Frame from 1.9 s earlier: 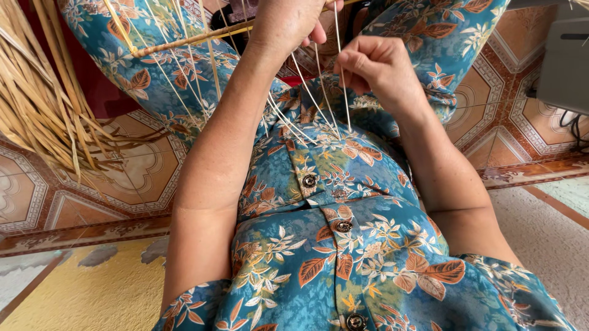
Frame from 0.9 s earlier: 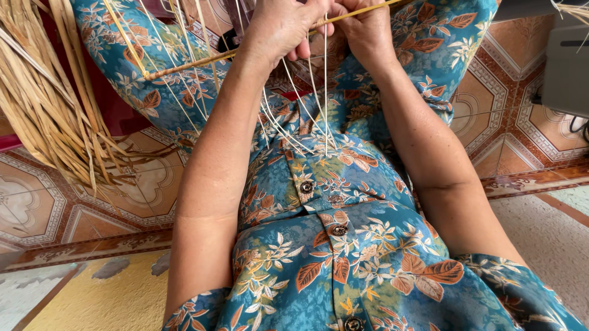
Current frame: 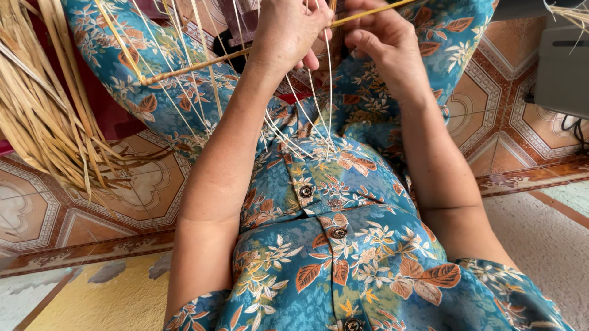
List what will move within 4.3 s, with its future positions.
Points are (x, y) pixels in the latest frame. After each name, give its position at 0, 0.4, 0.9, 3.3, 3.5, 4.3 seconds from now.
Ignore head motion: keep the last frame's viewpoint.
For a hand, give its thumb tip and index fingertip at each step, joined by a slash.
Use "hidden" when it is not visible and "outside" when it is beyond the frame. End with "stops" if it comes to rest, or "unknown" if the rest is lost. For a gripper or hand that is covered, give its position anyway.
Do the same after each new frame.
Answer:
yellow wire basket frame: (225, 58) (225, 60) (230, 56) outside outside (258, 8)
short dried water hyacinth strand: (333, 7) (351, 30) (347, 3) outside outside outside
thin white cord: (330, 78) (331, 80) (332, 79) (329, 85) (328, 84) (329, 93)
left hand: (329, 6)/(325, 19) (322, 18)/(326, 9) (339, 7)/(332, 13) (343, 9)/(341, 16) (342, 10)/(339, 15) (348, 13)/(345, 13)
right hand: (351, 31)/(346, 18) (362, 32)/(360, 46) (371, 15)/(360, 23) unknown

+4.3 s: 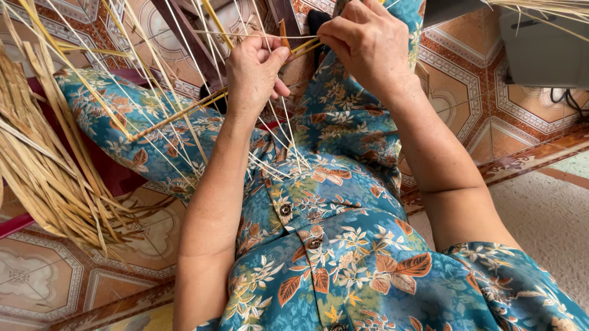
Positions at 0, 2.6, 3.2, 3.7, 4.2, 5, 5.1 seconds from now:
yellow wire basket frame: (207, 60) (214, 78) (211, 94) stops
thin white cord: (290, 37) (268, 26) (295, 91) (294, 92) (306, 107) (304, 102) (305, 101)

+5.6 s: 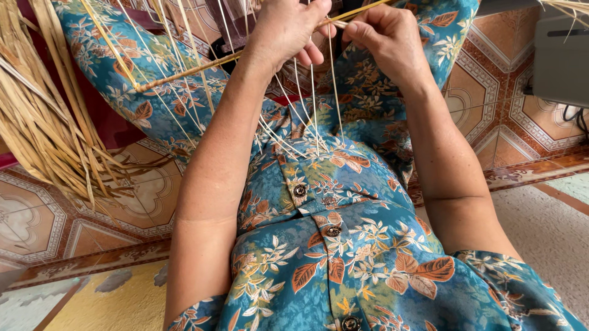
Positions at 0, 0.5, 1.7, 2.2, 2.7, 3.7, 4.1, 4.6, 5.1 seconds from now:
yellow wire basket frame: (230, 58) (233, 56) outside outside (291, 19) (253, 44) (247, 48) (237, 54) (228, 57)
long dried water hyacinth strand: hidden hidden hidden outside (286, 27) (332, 67) (392, 96) (544, 13) (400, 12)
short dried water hyacinth strand: (340, 24) (337, 5) hidden hidden hidden hidden hidden hidden hidden
thin white cord: (334, 78) (337, 77) (357, 66) (356, 66) (355, 74) (346, 92) (342, 83) stops
right hand: (350, 26)/(347, 32) outside/(360, 14) outside outside (387, 7)/outside outside outside (501, 34)/(506, 26) (437, 9)/(431, 4)

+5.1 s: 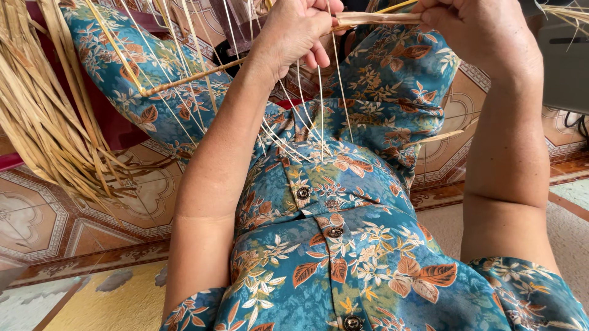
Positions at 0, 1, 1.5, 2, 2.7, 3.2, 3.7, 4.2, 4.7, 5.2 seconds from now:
yellow wire basket frame: (230, 63) (237, 60) (240, 56) (246, 56) (244, 58) (237, 60) (239, 60) (238, 61) (244, 57) (248, 19)
long dried water hyacinth strand: (396, 18) (483, 12) (519, 24) (520, 33) (350, 43) (376, 60) (396, 87) (431, 112) (352, 5) outside
thin white cord: (341, 83) (342, 87) (339, 89) (340, 89) (336, 93) (340, 85) (342, 84) (343, 84) (340, 87) (343, 105)
left hand: (327, 19)/(336, 11) (335, 8)/(337, 19) (338, 6)/(333, 8) (338, 6)/(335, 11) outside/(333, 18) (332, 10)/(332, 8) (335, 10)/(332, 8) (331, 11)/(332, 13) (344, 12)/(341, 12) (340, 7)/(338, 13)

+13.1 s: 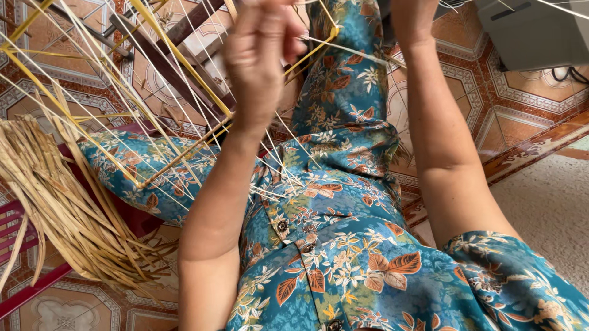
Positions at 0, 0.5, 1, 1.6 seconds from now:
thin white cord: (345, 49) (161, 53) (118, 98) (173, 106)
left hand: (275, 8)/(294, 2) outside outside outside/(29, 163)

